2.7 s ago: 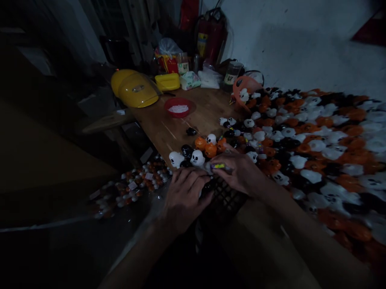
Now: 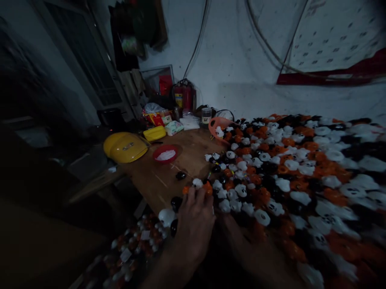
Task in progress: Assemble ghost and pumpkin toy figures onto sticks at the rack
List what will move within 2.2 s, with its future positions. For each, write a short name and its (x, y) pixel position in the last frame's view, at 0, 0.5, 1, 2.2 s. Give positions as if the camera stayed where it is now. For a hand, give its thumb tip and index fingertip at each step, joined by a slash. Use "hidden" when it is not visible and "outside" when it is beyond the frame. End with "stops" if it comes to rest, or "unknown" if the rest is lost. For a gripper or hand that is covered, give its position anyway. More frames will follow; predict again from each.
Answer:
black pumpkin figure: (181, 175) (181, 175) (180, 167) hidden
left hand: (210, 212)/(213, 199) (176, 173)/(180, 172) (185, 162)/(185, 162) (210, 215)/(212, 204)
right hand: (213, 229)/(204, 225) (226, 180)/(221, 184) (211, 168)/(210, 168) (245, 232)/(252, 246)

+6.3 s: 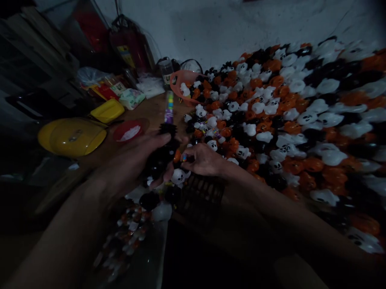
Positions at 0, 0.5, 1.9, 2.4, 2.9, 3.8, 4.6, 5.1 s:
black pumpkin figure: (160, 158) (176, 149) (169, 158) hidden hidden (154, 158) (152, 174) hidden
left hand: (176, 138)/(184, 154) (182, 150)/(182, 149) (187, 144)/(184, 153) (176, 144)/(177, 146) (158, 154)/(161, 150) (161, 155)/(165, 152) (172, 169)/(172, 164) (175, 195)/(178, 195)
right hand: (186, 165)/(189, 168) (192, 163)/(188, 166) (182, 184)/(177, 182) (180, 188)/(169, 185) (174, 196)/(169, 197) (173, 193)/(173, 193) (179, 192)/(177, 193) (179, 191)/(181, 192)

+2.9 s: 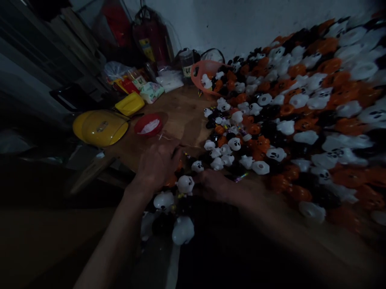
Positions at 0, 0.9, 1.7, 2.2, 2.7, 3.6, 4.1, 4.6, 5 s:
black pumpkin figure: hidden (175, 152) (177, 170) hidden hidden hidden hidden hidden hidden
left hand: (180, 148)/(182, 144) (182, 149)/(186, 146) (199, 166)/(198, 161) (198, 194)/(201, 194) (183, 189)/(186, 184) (198, 194)/(194, 179) (187, 188)/(194, 173) (193, 188)/(199, 172) (192, 190)/(199, 177)
right hand: (194, 194)/(189, 194) (193, 190)/(192, 190) (200, 190)/(196, 190) (200, 190)/(202, 190) (198, 190)/(197, 189) (198, 193)/(199, 194) (195, 194)/(197, 192) (197, 193)/(200, 192) (208, 182)/(205, 185)

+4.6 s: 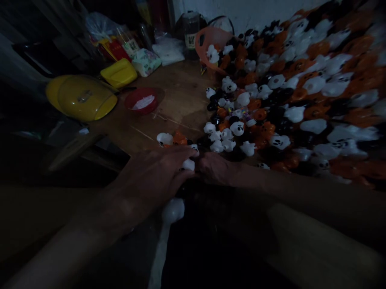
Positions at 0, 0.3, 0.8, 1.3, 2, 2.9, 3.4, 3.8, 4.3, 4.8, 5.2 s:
black pumpkin figure on a stick: hidden hidden hidden hidden (191, 147) (197, 138) (200, 138) (194, 135) (187, 148) stops
left hand: (191, 169)/(197, 153) (190, 171)/(197, 158) (192, 160)/(190, 160) (185, 153)/(184, 139) (184, 150)/(184, 139) (177, 150)/(178, 143) (177, 151)/(179, 138) (175, 149)/(178, 136) (173, 149)/(176, 136) (173, 148)/(181, 140) (188, 146)/(187, 135)
right hand: (192, 177)/(195, 176) (205, 166)/(201, 169) (189, 137)/(188, 137) unknown

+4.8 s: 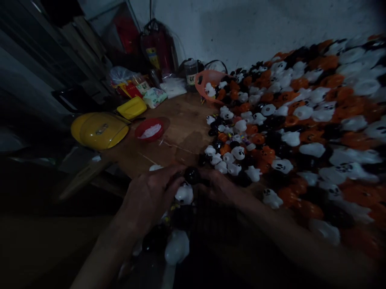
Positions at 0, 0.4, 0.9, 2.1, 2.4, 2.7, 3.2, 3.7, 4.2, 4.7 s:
black pumpkin figure on a stick: (192, 174) (192, 173) hidden (198, 167) stops
left hand: (180, 178)/(187, 169) (193, 177)/(192, 164) (192, 181)/(188, 170) (188, 252)/(185, 241) (186, 229)/(183, 220) (166, 254)/(168, 248) (169, 181)/(174, 166) (156, 179)/(161, 162) outside outside
right hand: (198, 187)/(192, 185) (193, 187)/(192, 188) (196, 190)/(192, 192) (254, 248)/(240, 220) (242, 247)/(229, 224) (244, 242)/(227, 221) unknown

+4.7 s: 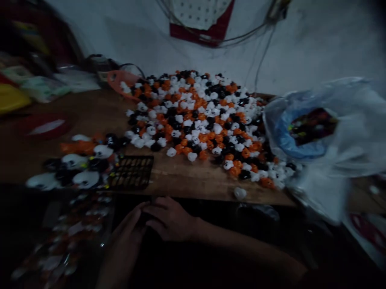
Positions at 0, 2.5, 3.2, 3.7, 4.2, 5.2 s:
black pumpkin figure: hidden hidden (178, 168) (183, 174) (179, 171) (172, 162)
right hand: (147, 227)/(141, 212) (266, 122)/(256, 122) (199, 147)/(196, 145) (196, 178)/(194, 179) (198, 187)/(190, 184) (195, 159)/(189, 156)

